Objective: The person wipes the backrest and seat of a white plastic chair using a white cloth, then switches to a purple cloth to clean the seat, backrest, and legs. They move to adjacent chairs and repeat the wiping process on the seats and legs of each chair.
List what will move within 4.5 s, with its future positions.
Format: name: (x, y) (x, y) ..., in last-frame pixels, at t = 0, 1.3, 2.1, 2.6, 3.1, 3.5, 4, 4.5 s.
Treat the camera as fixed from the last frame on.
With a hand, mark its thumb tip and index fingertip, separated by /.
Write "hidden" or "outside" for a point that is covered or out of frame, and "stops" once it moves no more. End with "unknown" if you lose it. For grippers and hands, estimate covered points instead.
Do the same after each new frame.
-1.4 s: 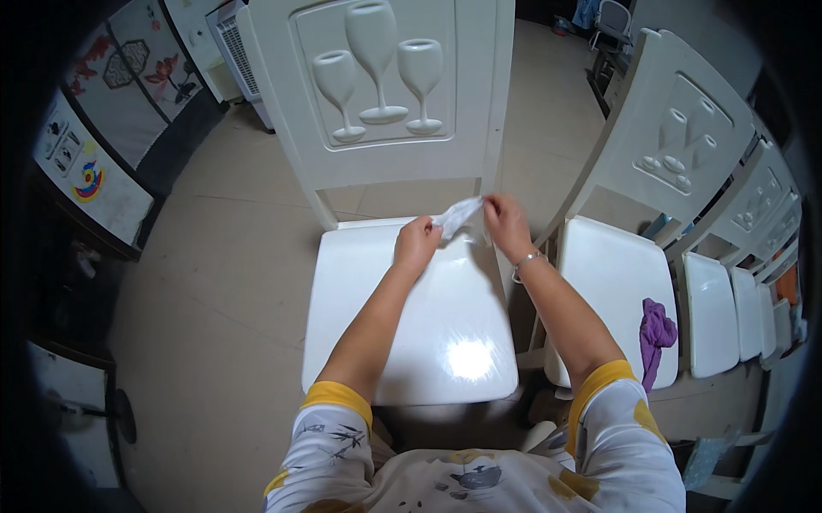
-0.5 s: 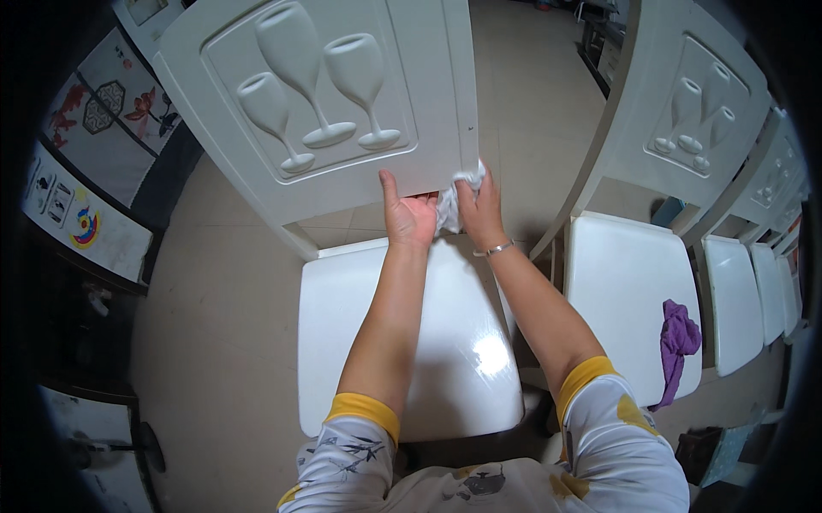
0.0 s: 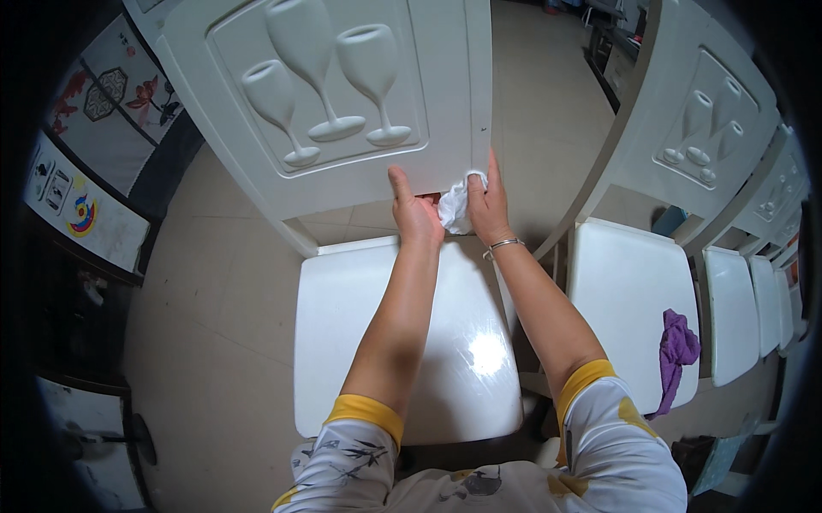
white cloth: (457, 205) (456, 208) (430, 130) (438, 162) (446, 157) (440, 168) (443, 179) (443, 169)
left hand: (386, 171)/(414, 162) (387, 172)/(414, 164) (390, 179)/(402, 175) (389, 170)/(401, 170) (393, 169)/(405, 173) (393, 171)/(405, 177) (395, 168)/(408, 171) (393, 170)/(403, 176)
right hand: (470, 174)/(482, 148) (472, 178)/(480, 153) (451, 150)/(450, 132) (446, 172)/(437, 160) (454, 156)/(458, 149) (451, 156)/(460, 169) (454, 162)/(455, 179) (454, 152)/(460, 168)

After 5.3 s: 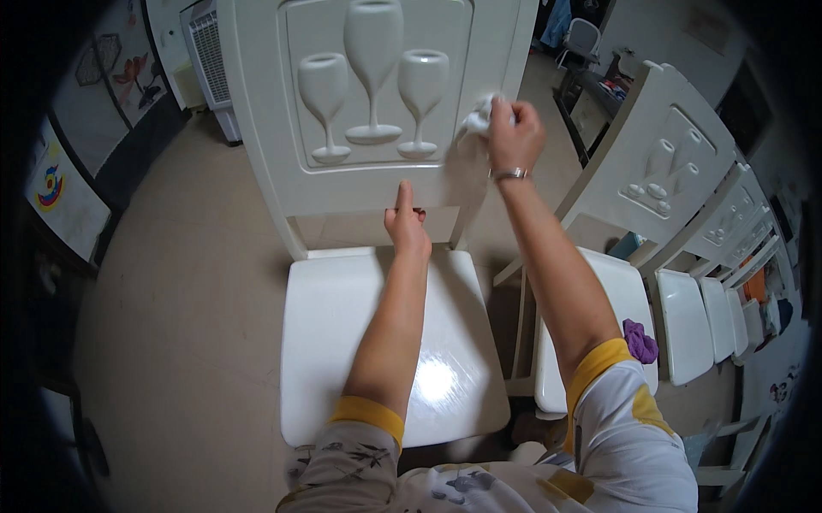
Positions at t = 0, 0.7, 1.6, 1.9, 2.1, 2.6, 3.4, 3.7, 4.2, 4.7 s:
white cloth: (479, 119) (472, 160) (462, 219) (474, 102) (508, 136) (494, 204) (458, 198) (490, 198) (490, 190) (497, 197)
right hand: (498, 100)/(502, 111) (485, 154)/(495, 162) (478, 204)/(483, 211) (483, 98)/(489, 92) (454, 117)/(459, 117) (456, 213)/(453, 208) (421, 208)/(418, 205) (455, 207)/(454, 205) (452, 197)/(450, 194) (460, 209)/(461, 206)

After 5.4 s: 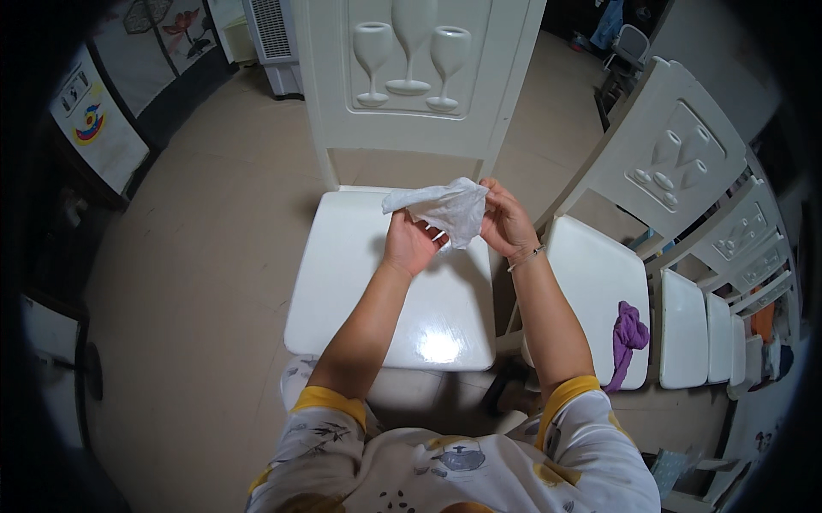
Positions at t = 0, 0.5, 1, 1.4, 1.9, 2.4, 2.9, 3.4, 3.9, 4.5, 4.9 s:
white cloth: (447, 206) (335, 143) (340, 199) (487, 256) (465, 200) (437, 316) (427, 287) (393, 285) (350, 215) (364, 337) (448, 335)
left hand: (402, 197)/(429, 192) (332, 143)/(331, 137) (342, 207)/(341, 199) (485, 303)/(492, 275) (473, 235)/(478, 212) (420, 347)/(426, 330) (430, 335)/(424, 294) (384, 321)/(391, 287) (351, 236)/(347, 212) (383, 378)/(366, 342) (422, 344)/(427, 320)
right hand: (488, 189)/(482, 185) (472, 246)/(473, 234) (485, 273)/(479, 269) (507, 289)/(502, 284) (489, 307)/(485, 302) (446, 329)/(437, 310) (440, 323)/(437, 288) (409, 311)/(404, 281) (359, 226)/(359, 206) (385, 368)/(377, 338) (469, 351)/(468, 328)

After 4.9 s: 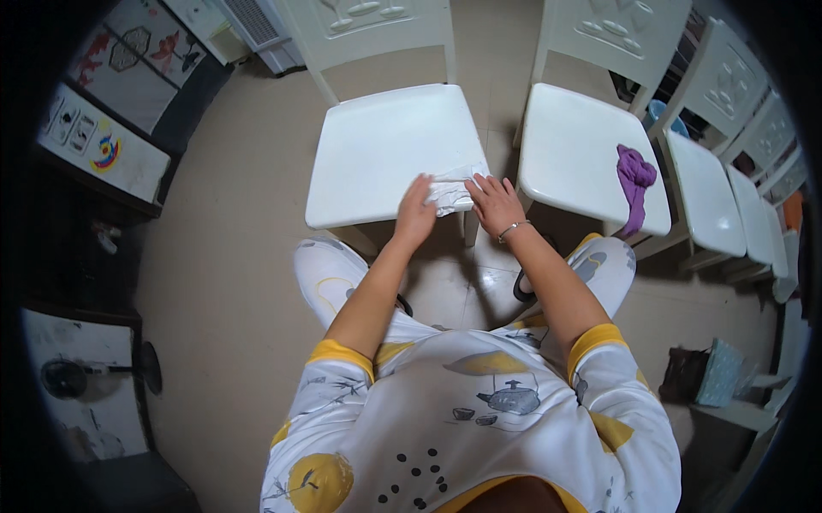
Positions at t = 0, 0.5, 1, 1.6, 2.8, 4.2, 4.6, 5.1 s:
white cloth: (452, 191) (448, 190) (461, 183) (469, 172) (518, 137) (402, 160) (370, 178) (363, 191)
left hand: (430, 203)/(430, 179) (414, 213)/(399, 193) (390, 218)/(379, 211) (382, 211)/(390, 216) (501, 149)/(489, 134) (381, 156)/(373, 148) (365, 186)/(345, 173) (369, 191)/(346, 179)
right hand: (477, 206)/(470, 183) (471, 194)/(465, 177) (472, 170)/(488, 168) (468, 167)/(488, 166) (529, 108)/(508, 130) (548, 362)/(541, 369) (569, 385)/(561, 393) (640, 354)/(635, 364)

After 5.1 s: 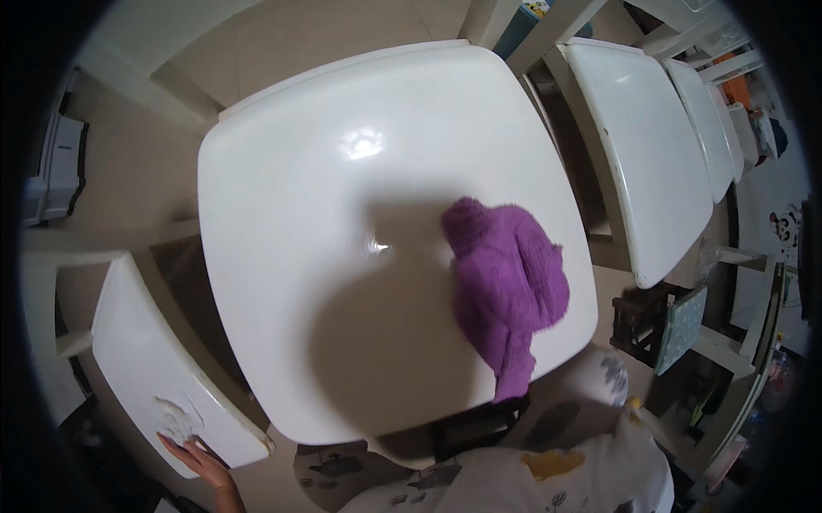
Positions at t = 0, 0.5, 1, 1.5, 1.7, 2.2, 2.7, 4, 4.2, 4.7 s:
white cloth: (177, 418) (171, 399) (175, 419) stops
purple cloth: (506, 282) (506, 282) (494, 286) (517, 350) (536, 358) (469, 309) (371, 186) (219, 137) (206, 149) (399, 75)
left hand: (181, 440)/(160, 433) (181, 405)/(151, 413) (499, 341)/(473, 321) (409, 412)/(407, 382) (410, 454)/(407, 410) (471, 356)/(453, 318) (390, 255)/(339, 214) (255, 152)/(218, 136) (241, 167)/(206, 151) (438, 114)/(402, 70)
right hand: (570, 363)/(568, 370) (584, 341)/(581, 347) (621, 268)/(615, 254) (599, 284)/(584, 283) (637, 284)/(604, 266) (514, 311)/(486, 276) (400, 219)/(371, 172) (238, 128)/(231, 110) (232, 135)/(224, 125) (434, 89)/(430, 56)

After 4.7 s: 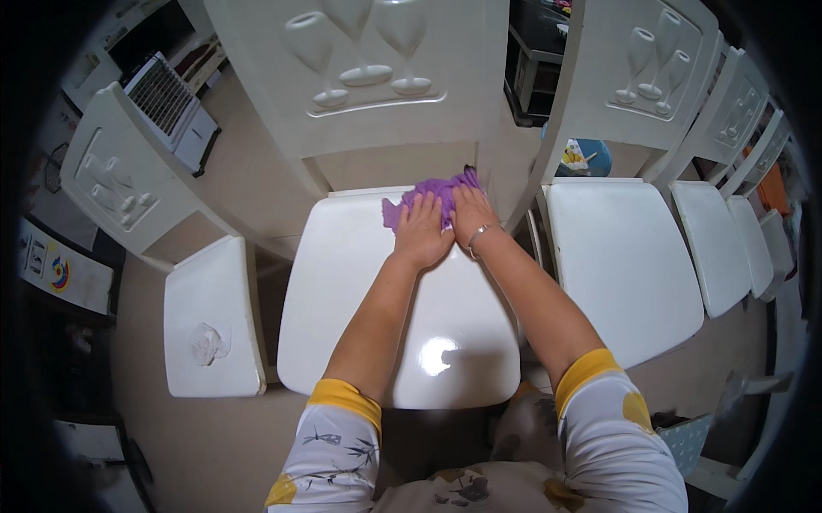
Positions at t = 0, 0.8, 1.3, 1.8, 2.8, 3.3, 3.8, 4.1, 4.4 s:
purple cloth: (433, 200) (368, 222) (332, 309) (447, 357) (448, 230) (448, 229) (449, 327) (439, 352) (434, 354)
left hand: (449, 228)/(436, 197) (362, 235)/(350, 213) (317, 358)/(301, 328) (445, 393)/(432, 353) (466, 265)/(456, 232) (466, 266)/(451, 232) (453, 374)/(445, 334) (420, 392)/(424, 361) (389, 371)/(382, 351)
right hand: (452, 213)/(456, 190) (371, 240)/(367, 210) (320, 336)/(313, 308) (460, 384)/(456, 354) (471, 240)/(478, 210) (476, 242)/(479, 214) (475, 346)/(475, 316) (460, 372)/(455, 343) (453, 369)/(442, 345)

